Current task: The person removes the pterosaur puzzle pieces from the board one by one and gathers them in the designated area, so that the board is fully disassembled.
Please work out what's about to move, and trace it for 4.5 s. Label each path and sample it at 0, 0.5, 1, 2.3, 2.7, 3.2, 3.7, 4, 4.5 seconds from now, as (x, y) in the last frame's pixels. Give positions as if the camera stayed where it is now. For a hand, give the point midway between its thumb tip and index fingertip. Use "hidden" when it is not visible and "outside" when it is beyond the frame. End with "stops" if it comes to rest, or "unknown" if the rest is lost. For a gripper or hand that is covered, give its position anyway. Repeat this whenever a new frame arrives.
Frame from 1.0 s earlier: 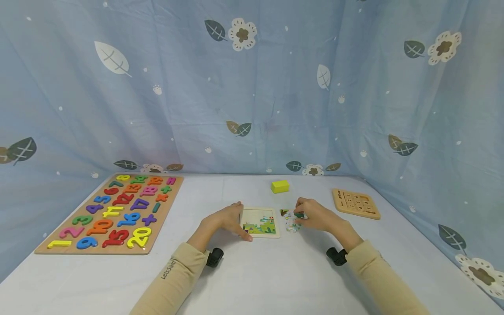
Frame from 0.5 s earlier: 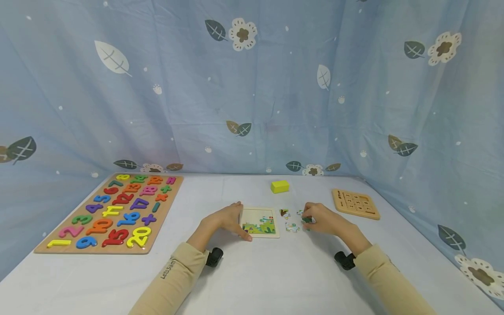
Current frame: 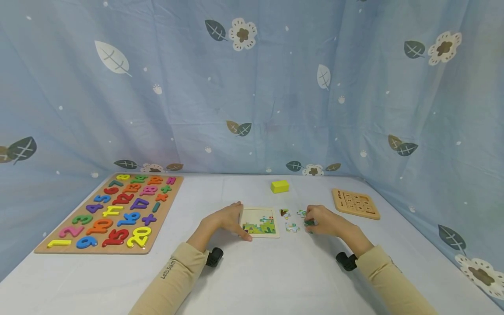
right hand: (303, 229) (304, 230) (302, 225) (265, 219) (263, 225) (261, 224) (260, 223) (260, 223) (271, 224)

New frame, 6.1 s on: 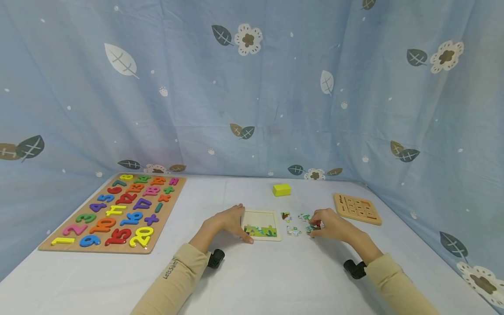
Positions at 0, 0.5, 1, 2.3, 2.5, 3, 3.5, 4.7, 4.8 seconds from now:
white, teal and pink jigsaw piece: (317, 226) (325, 229) (326, 231) hidden hidden (325, 234) stops
right hand: (308, 233) (317, 235) (320, 237) (280, 228) (268, 228) (248, 230) stops

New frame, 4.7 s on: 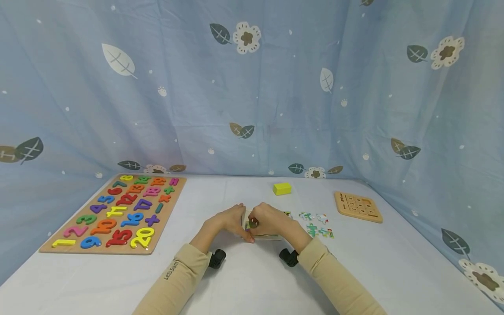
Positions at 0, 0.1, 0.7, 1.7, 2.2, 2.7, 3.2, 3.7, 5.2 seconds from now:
green and dark brown corner jigsaw piece: (252, 224) (252, 223) (250, 220) (275, 225) (285, 230) (290, 235) (293, 238) (294, 241) (294, 244)
right hand: (249, 233) (249, 232) (245, 226) (272, 231) (281, 236) (288, 243) (295, 248) (295, 248) (256, 236)

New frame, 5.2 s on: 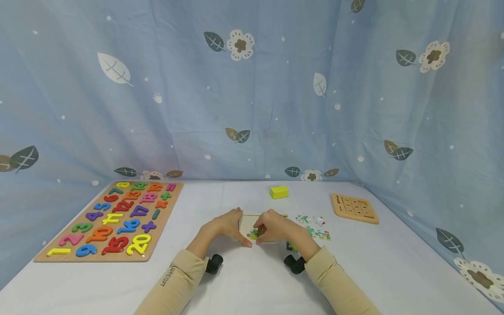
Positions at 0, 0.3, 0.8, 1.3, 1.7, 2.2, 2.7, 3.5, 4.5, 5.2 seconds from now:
green edge jigsaw piece: (254, 234) (255, 233) (255, 233) (256, 233) (255, 233) (255, 234) (257, 233) (253, 236) (257, 230) (280, 231)
right hand: (253, 240) (253, 240) (253, 239) (253, 239) (253, 240) (252, 239) (255, 237) (253, 239) (254, 236) (277, 236)

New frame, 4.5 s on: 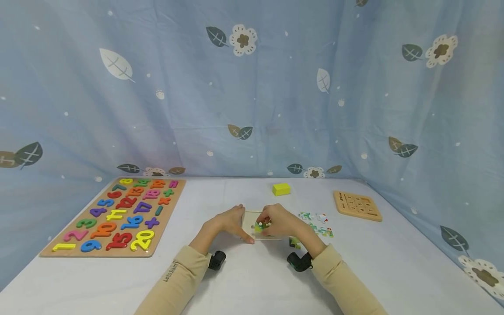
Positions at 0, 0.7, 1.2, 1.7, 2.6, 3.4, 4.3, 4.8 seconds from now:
green edge jigsaw piece: (259, 227) (282, 228) (297, 233) (308, 236) (316, 245) stops
right hand: (257, 232) (280, 233) (292, 238) (304, 241) (313, 252) (282, 233) (266, 230) (266, 232)

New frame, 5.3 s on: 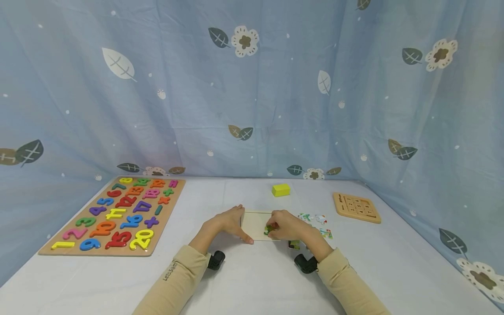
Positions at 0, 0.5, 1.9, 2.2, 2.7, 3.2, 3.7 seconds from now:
green leafy corner jigsaw piece: (269, 229) (270, 229) (270, 229) (271, 225) (286, 224) (300, 229) (314, 234)
right hand: (266, 234) (265, 235) (265, 233) (267, 230) (282, 229) (297, 235) (310, 240)

